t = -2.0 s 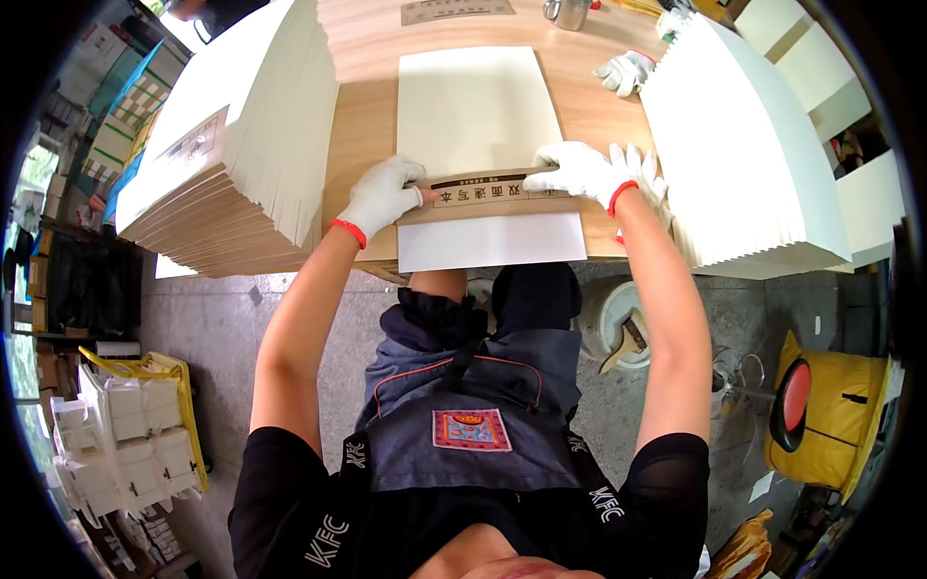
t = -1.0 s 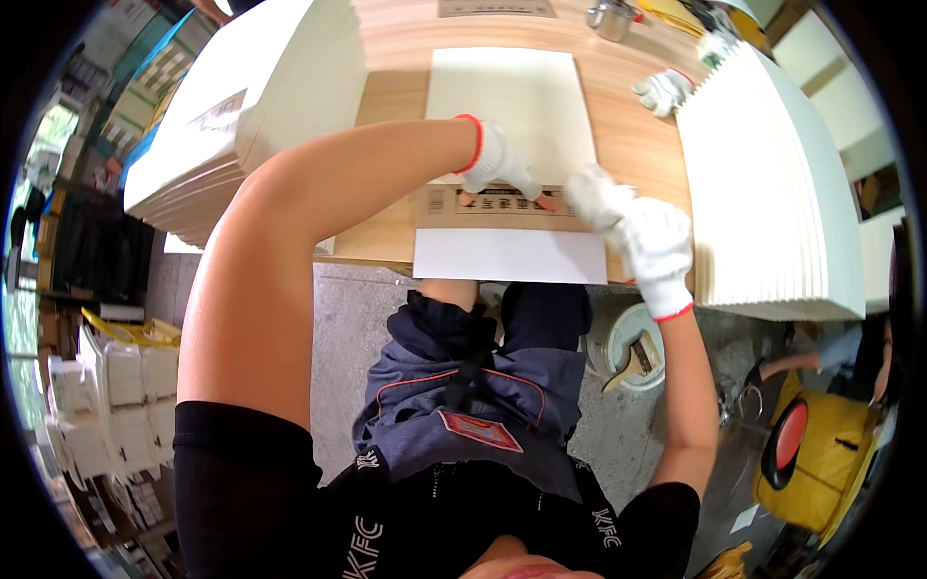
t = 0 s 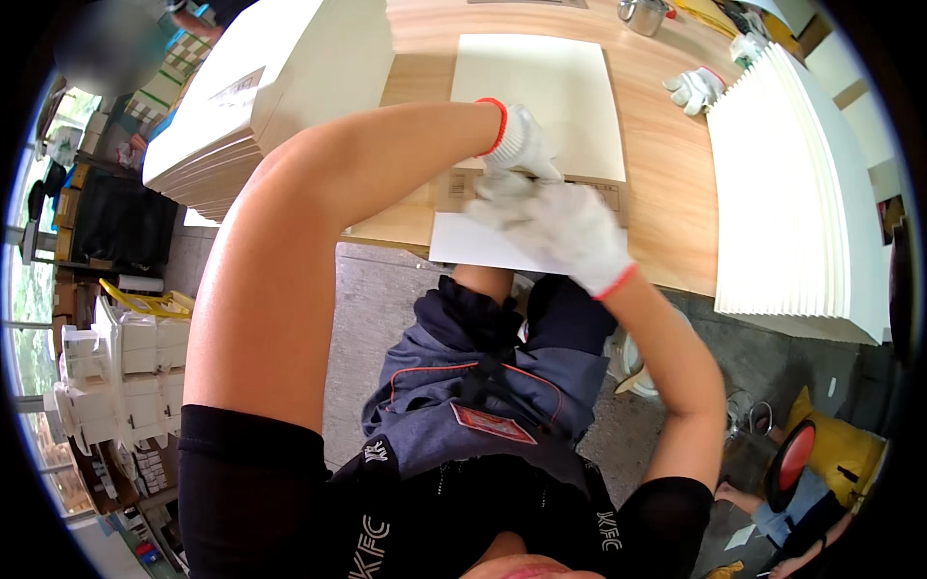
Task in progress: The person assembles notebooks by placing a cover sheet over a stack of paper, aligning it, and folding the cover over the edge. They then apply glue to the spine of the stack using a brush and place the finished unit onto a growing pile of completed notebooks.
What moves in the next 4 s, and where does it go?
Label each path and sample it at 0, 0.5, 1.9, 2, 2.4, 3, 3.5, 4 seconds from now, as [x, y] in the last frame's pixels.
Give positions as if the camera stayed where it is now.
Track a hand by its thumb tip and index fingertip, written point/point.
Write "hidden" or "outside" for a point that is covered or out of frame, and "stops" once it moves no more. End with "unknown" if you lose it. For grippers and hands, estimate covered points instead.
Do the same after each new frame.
cream paper pad: [536, 106] [536, 106] [447, 1] outside [237, 53] [252, 34] stops
brown printed cover strip: [533, 195] [533, 191] [426, 153] [285, 126] [218, 113] [194, 119] stops
loose stained white glove with red cuff: [507, 203] [699, 228] stops
left hand: [494, 172]/[563, 195] [525, 251]/[547, 225] [274, 159]/[282, 102] [170, 153]/[181, 117] [176, 140]/[182, 136] [162, 138]/[140, 124] [728, 233]/[808, 224] [786, 230]/[826, 256]
right hand: [515, 210]/[513, 181] [647, 212]/[632, 177] [638, 88]/[619, 61] [547, 9]/outside [326, 17]/[370, 28] [323, 38]/[353, 31] [731, 278]/[758, 261] [711, 353]/[720, 336]

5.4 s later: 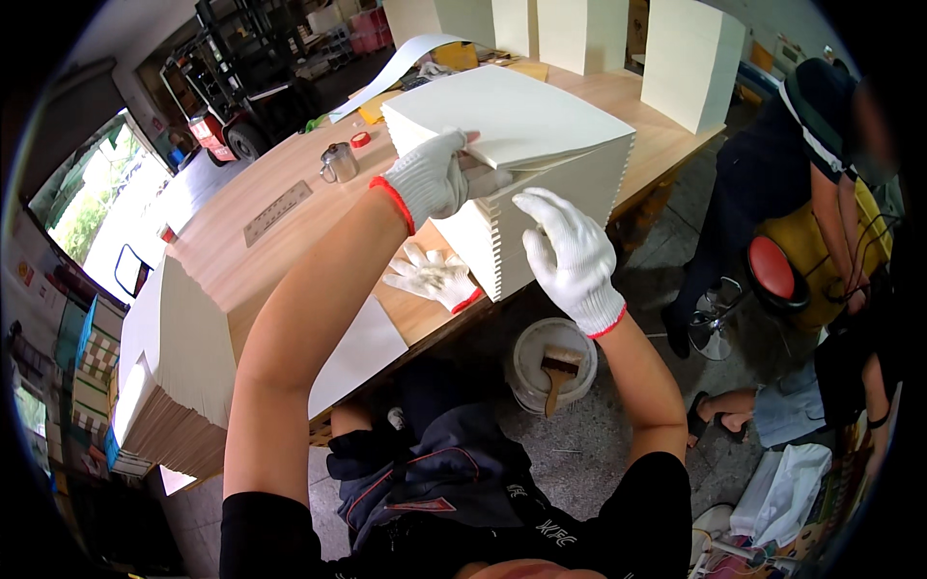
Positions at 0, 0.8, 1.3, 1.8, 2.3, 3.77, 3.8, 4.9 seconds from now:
cream paper pad: [507, 116] [503, 111] [355, 235] [312, 310] [312, 310] [309, 307] [309, 307] [299, 297]
left hand: [477, 135]/[478, 151] [464, 141]/[471, 151] [270, 279]/[274, 259] [288, 370]/[275, 362] [319, 406]/[286, 382] [317, 411]/[291, 388] [317, 411]/[291, 389] [329, 410]/[317, 373]
right hand: [535, 231]/[527, 199] [674, 164]/[683, 149] [447, 260]/[443, 268] [377, 305]/[397, 308] [383, 306]/[404, 304] [400, 340]/[404, 301] [400, 340]/[403, 301] [372, 337]/[374, 323]

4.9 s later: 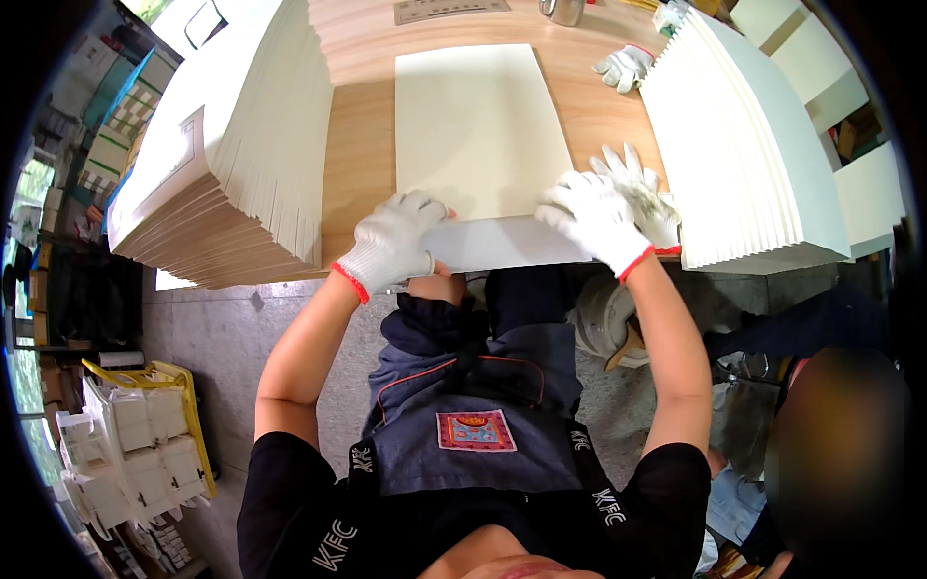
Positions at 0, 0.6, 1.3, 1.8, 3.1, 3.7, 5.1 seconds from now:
cream paper pad: [478, 130] [478, 130] [478, 130] [478, 130] [478, 130] [476, 110] [189, 103]
brown printed cover strip: [495, 240] [487, 195] [486, 196] [478, 201] [484, 194] [485, 180] [190, 155]
loose stained white glove with red cuff: [642, 194] [642, 194] [642, 194] [479, 206] [645, 201] stops
left hand: [439, 268]/[445, 216] [442, 198]/[425, 195] [439, 199]/[517, 192] [450, 192]/[489, 188] [472, 245]/[477, 215] [412, 178]/[420, 176] [130, 205]/[136, 198]
right hand: [544, 215]/[548, 198] [531, 185]/[563, 184] [567, 171]/[571, 149] [485, 225]/[492, 209] [580, 202]/[557, 182] [570, 150]/[569, 151] [279, 60]/[306, 63]

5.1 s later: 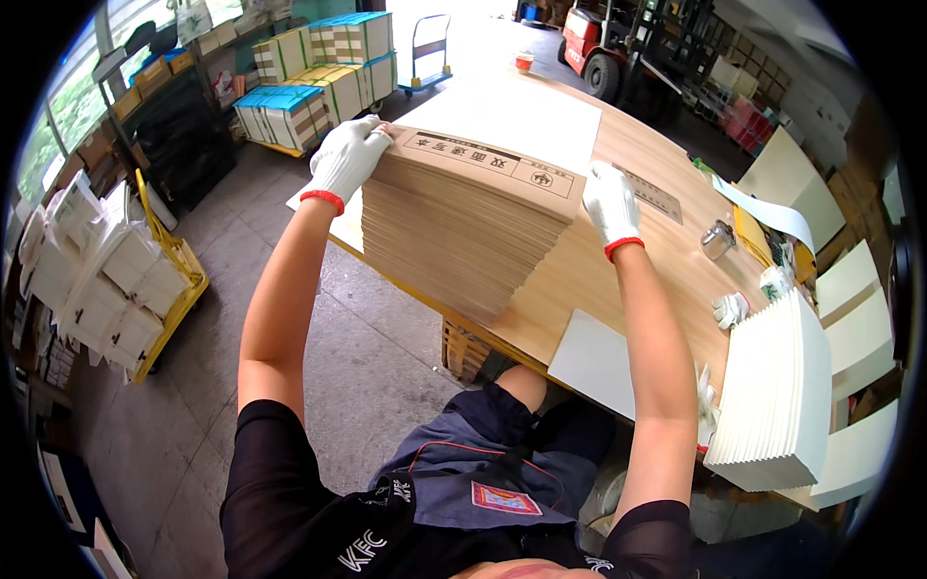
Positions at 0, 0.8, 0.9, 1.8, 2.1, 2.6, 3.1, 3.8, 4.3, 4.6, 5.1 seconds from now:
cream paper pad: [504, 123] [573, 151] stops
cream paper pad: [815, 384] [815, 384] [815, 384] [811, 398] [810, 396] [811, 396] [793, 369] [630, 307] stops
brown printed cover strip: [485, 161] [509, 160] stops
left hand: [383, 128]/[380, 127] [542, 161]/[565, 106] [646, 274]/[698, 240] [791, 418]/[796, 411] [806, 378]/[787, 390] [808, 392]/[791, 401] [762, 328]/[762, 333] [558, 320]/[545, 284] [544, 359]/[552, 314] stops
right hand: [581, 165]/[585, 180] [596, 280]/[587, 281] [603, 338]/[596, 341] [775, 471]/[794, 455] [770, 464]/[796, 447] [771, 460]/[798, 442] [801, 480]/[782, 466] [665, 373]/[683, 367] [642, 400]/[670, 385] stops

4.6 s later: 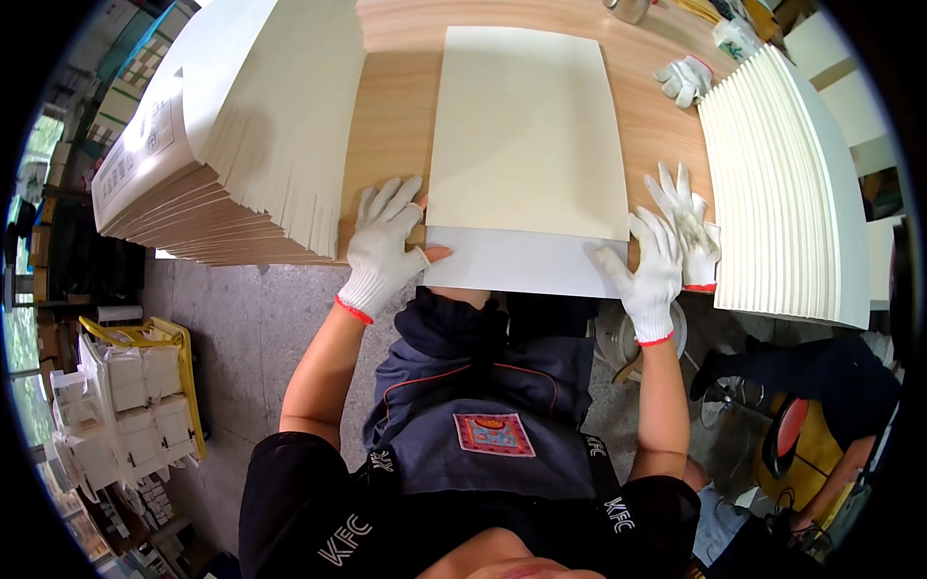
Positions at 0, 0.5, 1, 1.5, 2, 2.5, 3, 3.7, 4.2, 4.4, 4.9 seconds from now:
cream paper pad: [527, 130] [532, 132] [530, 129] [538, 113] [538, 113] [538, 113] [538, 113] [538, 113] [538, 113] [538, 113] [552, 114]
brown printed cover strip: [524, 262] [524, 262] [524, 262] [532, 260] [529, 198] [526, 202] [516, 199] [531, 201] [536, 194] [520, 194] [542, 190]
loose stained white glove with red cuff: [687, 224] [687, 224] [687, 224] [687, 224] [687, 224] [687, 224] [605, 217] [408, 228] [681, 228] [699, 242] [699, 242]
left hand: [442, 250]/[422, 202] [442, 252]/[420, 200] [438, 250]/[421, 199] [458, 271]/[470, 222] [468, 186]/[455, 182] [467, 193]/[544, 175] [469, 175]/[556, 204] [478, 182]/[570, 210] [516, 211]/[569, 208] [440, 236]/[452, 228] [450, 167]/[461, 163]
right hand: [601, 249]/[632, 218] [601, 249]/[632, 220] [603, 245]/[634, 217] [616, 239]/[644, 212] [581, 203]/[605, 200] [576, 193]/[604, 195] [628, 232]/[620, 217] [406, 241]/[417, 201] [686, 211]/[670, 175] [623, 230]/[615, 203] [662, 204]/[639, 189]

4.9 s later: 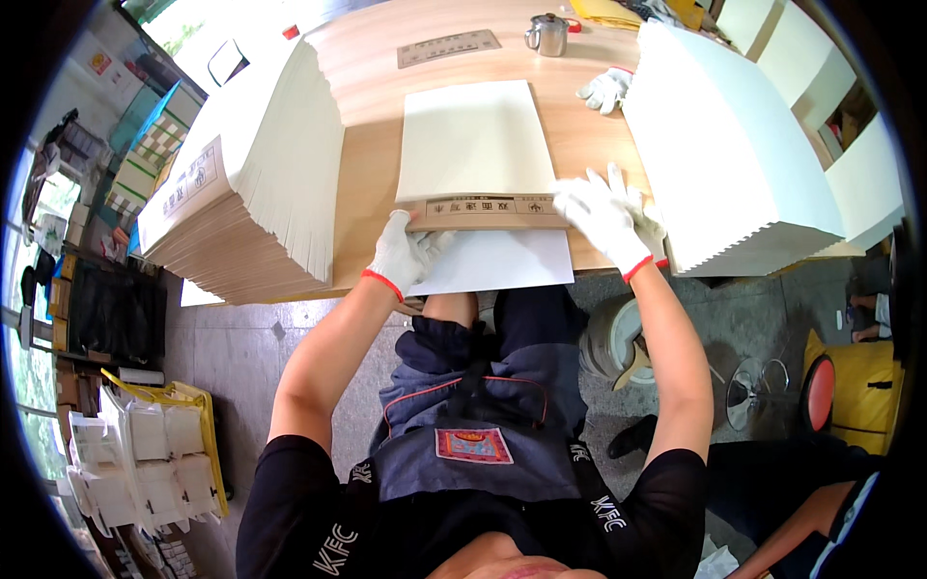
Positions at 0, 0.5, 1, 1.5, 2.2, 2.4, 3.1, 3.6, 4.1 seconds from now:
cream paper pad: [474, 148] [448, 139] [191, 99] [220, 138] [208, 135] [218, 124] stops
brown printed cover strip: [482, 211] [464, 187] [194, 169] [223, 175] [206, 186] [182, 194] stops
left hand: [409, 209]/[419, 206] [381, 186]/[382, 180] [112, 228]/[119, 209] [157, 223]/[162, 221] [165, 209]/[167, 210] [226, 175]/[216, 151] [713, 183]/[733, 180] [708, 157]/[726, 155] [738, 128]/[736, 134]
right hand: [579, 191]/[560, 187] [540, 156]/[528, 148] [284, 63]/[289, 59] [270, 112]/[303, 114] [263, 182]/[243, 161] [369, 203]/[356, 170] [596, 305]/[596, 280] [758, 252]/[776, 218] [808, 254]/[815, 217]

